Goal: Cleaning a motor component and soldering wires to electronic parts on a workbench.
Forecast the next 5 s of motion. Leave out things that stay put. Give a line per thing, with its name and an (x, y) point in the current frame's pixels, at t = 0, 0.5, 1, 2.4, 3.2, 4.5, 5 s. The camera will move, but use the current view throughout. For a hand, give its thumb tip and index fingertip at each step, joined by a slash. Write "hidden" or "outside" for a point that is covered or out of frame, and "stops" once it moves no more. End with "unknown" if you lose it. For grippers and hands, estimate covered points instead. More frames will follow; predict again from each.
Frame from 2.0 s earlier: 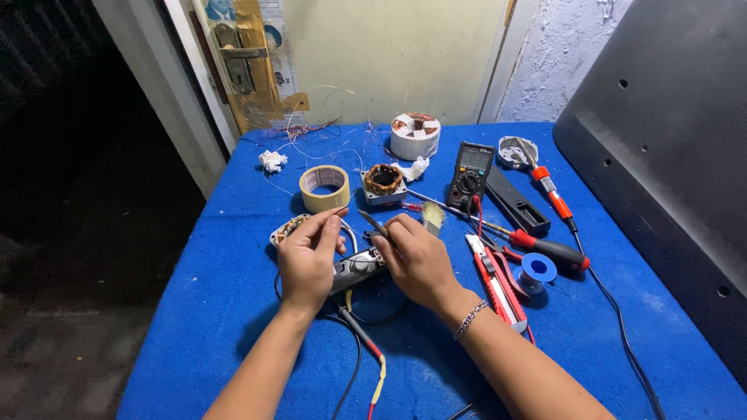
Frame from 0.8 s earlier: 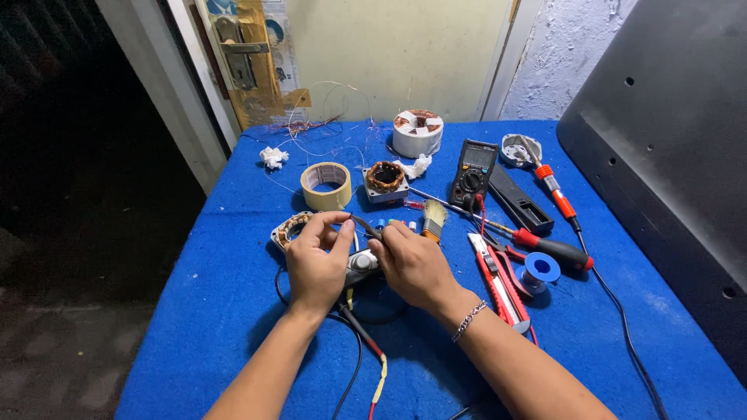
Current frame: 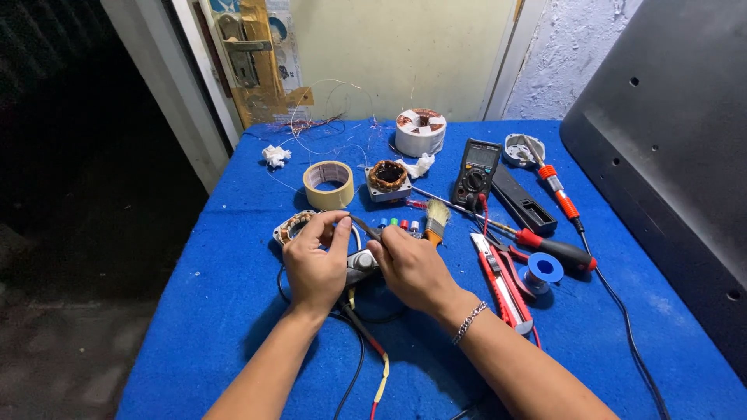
orange soldering iron: (553, 182) (553, 182) (553, 182) (553, 182) (553, 182) (553, 182) (576, 191)
blue solder spool: (543, 272) (543, 272) (543, 272) hidden (473, 231) (459, 239) (459, 239)
yellow-handled cutting pliers: (368, 229) (367, 228) (370, 227) (453, 265) stops
thin black wire: (348, 215) (347, 214) (350, 215) (370, 236) (375, 237) (384, 240) (386, 236)
left hand: (346, 218)/(351, 216) (345, 216)/(350, 215) (351, 219)/(353, 216) (365, 237)/(367, 236) (371, 239)/(371, 238) (380, 241)/(381, 243) (379, 242)/(386, 228)
right hand: (369, 243)/(385, 253) (368, 244)/(386, 255) (373, 244)/(391, 253) (493, 199)/(505, 207) (443, 236)/(463, 212) (571, 169)/(547, 185) (622, 191)/(579, 207)

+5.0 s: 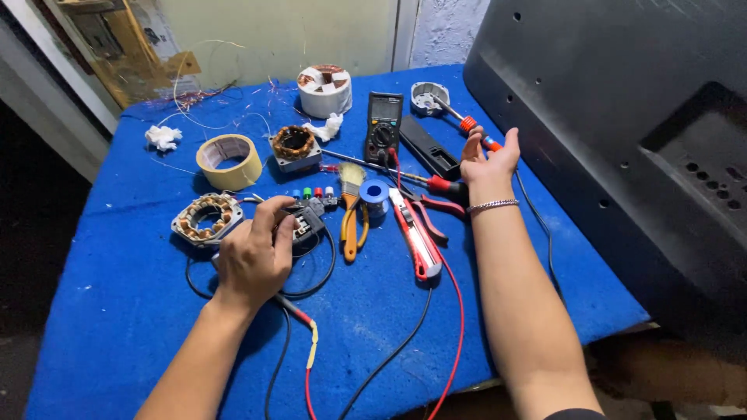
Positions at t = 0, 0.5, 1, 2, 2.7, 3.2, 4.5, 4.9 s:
orange soldering iron: (479, 133) (483, 122) (492, 135) (452, 203) stops
thin black wire: (294, 209) (294, 206) (341, 213) (356, 222) stops
left hand: (288, 216)/(292, 201) (292, 212)/(291, 198) (342, 221)/(340, 223) (355, 232)/(351, 233) (355, 229)/(352, 231) (356, 227)/(353, 229) stops
right hand: (519, 127)/(488, 148) (510, 113)/(495, 131) (514, 130)/(493, 126) (459, 184)/(449, 194) (455, 188)/(446, 198) stops

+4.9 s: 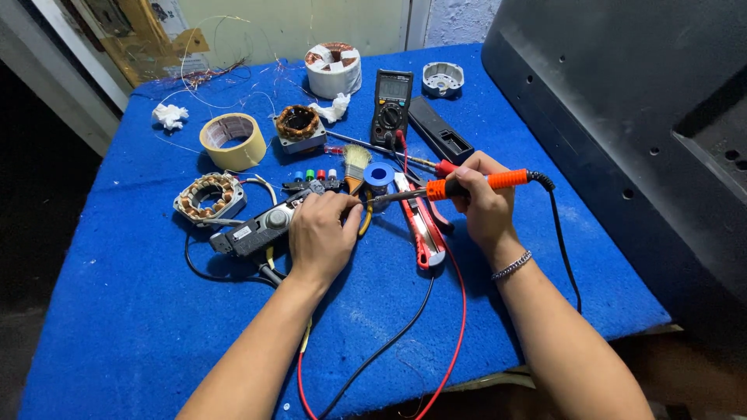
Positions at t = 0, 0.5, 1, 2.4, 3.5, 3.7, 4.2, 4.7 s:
orange soldering iron: (456, 187) (465, 184) (455, 187) (461, 186) (471, 181) (467, 182) (403, 186) (388, 197)
thin black wire: (361, 203) (361, 201) (361, 204) (365, 200) (275, 198) (280, 198) (282, 202) (283, 203)
left hand: (360, 207)/(358, 207) (360, 207)/(357, 206) (358, 206)/(354, 205) (363, 202)/(360, 201) (278, 196)/(280, 194) (284, 196)/(282, 196) (287, 200)/(285, 198) (288, 202)/(287, 202)
right hand: (459, 169)/(450, 182) (472, 164)/(461, 174) (458, 169)/(450, 178) (465, 166)/(456, 179) (478, 163)/(470, 171) (476, 163)/(466, 171) (412, 169)/(396, 177) (391, 179)/(382, 186)

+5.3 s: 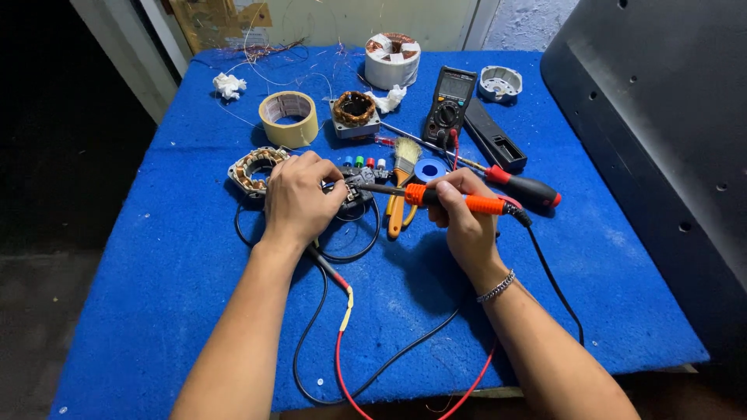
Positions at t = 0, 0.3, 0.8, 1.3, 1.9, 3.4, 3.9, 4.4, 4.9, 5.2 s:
orange soldering iron: (435, 197) (433, 199) (429, 209) (425, 233) stops
right hand: (441, 183)/(429, 187) (436, 185)/(425, 189) (430, 199)/(423, 200) (413, 227)/(412, 220) (414, 228)/(411, 226) (416, 227)/(412, 225) (418, 226)/(414, 227) (415, 225)/(411, 223) stops

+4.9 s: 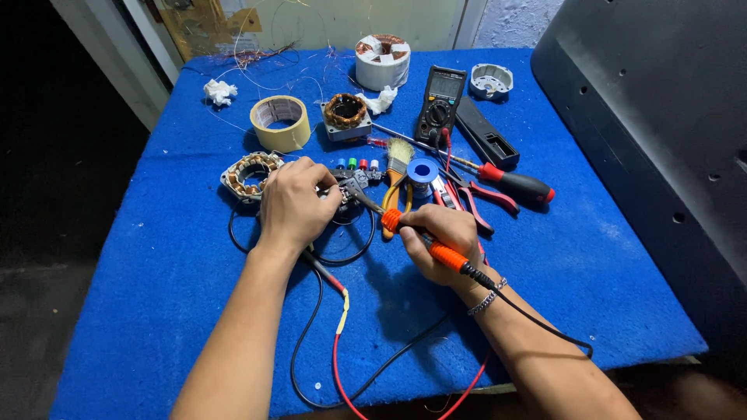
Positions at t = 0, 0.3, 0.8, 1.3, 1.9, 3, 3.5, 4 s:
orange soldering iron: (414, 233) (418, 232) (419, 232) (433, 223) (568, 146) (520, 96) (514, 112) (514, 112)
right hand: (406, 225)/(402, 223) (409, 224)/(403, 220) (409, 224)/(405, 220) (426, 212)/(421, 206) (570, 133)/(557, 139) (533, 91)/(515, 103) (481, 122)/(473, 128) (468, 139)/(467, 138)

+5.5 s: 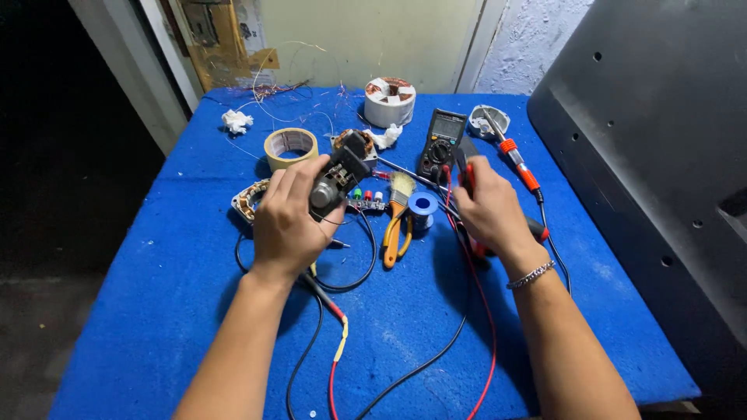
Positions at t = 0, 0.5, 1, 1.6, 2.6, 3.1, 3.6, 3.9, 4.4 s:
black switch assembly with silver knob: (334, 182) (357, 197) (363, 200) (359, 201) (349, 196) (335, 206) stops
red utility knife: (468, 177) (407, 199) (402, 203) (422, 192) (422, 188) (413, 196) (410, 199) (409, 199) (407, 204)
left hand: (343, 203)/(328, 158) (358, 215)/(357, 173) (359, 223)/(362, 179) (359, 224)/(358, 179) (363, 216)/(350, 174) (335, 173)/(335, 191) (324, 176)/(337, 183) (326, 178)/(344, 185) (315, 170)/(347, 179)
right hand: (455, 192)/(463, 177) (403, 207)/(397, 184) (400, 215)/(403, 205) (414, 195)/(414, 189) (415, 187)/(418, 185) (406, 198)/(410, 192) (401, 201)/(405, 195) stops

